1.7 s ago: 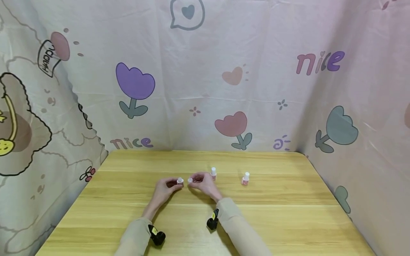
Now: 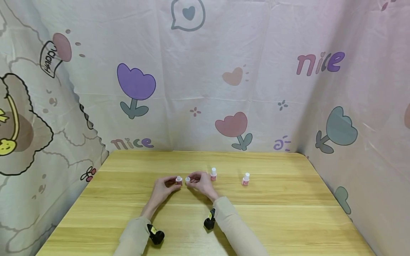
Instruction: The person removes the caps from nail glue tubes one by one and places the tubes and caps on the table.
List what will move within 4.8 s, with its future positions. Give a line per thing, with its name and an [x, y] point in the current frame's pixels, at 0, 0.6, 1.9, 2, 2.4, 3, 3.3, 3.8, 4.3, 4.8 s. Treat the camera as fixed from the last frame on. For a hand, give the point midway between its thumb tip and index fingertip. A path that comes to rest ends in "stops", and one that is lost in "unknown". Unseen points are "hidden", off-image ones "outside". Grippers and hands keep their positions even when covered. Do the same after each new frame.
left hand: [175, 184] [174, 182] [179, 185] [181, 185] [193, 184] [205, 182] [206, 181] [208, 179] stops
right hand: [183, 183] [188, 185] [216, 192] [218, 192] [224, 192] [227, 191] stops

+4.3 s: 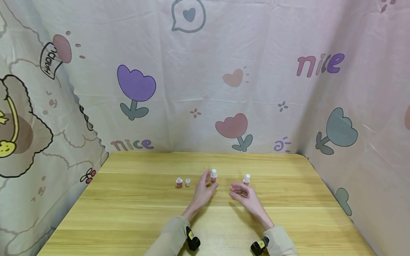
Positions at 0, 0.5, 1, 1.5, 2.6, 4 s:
small pink nail glue bottle: [213, 178] [213, 178] [215, 179] [216, 179] [215, 186] [213, 197]
white brush cap: [214, 172] [214, 172] [215, 173] [217, 174] [216, 181] [213, 191]
left hand: [209, 178] [209, 177] [212, 178] [215, 180] [214, 189] [211, 200]

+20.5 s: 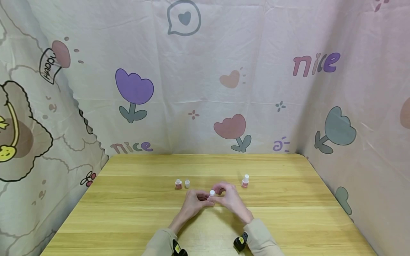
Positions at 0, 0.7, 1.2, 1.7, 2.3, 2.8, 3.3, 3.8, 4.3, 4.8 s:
white brush cap: [212, 193] [213, 192] [213, 191] [214, 191] [216, 190] [218, 189] [220, 189] [224, 188] stops
right hand: [206, 198] [207, 197] [208, 195] [209, 194] [211, 193] [215, 191] [217, 192] [221, 188] stops

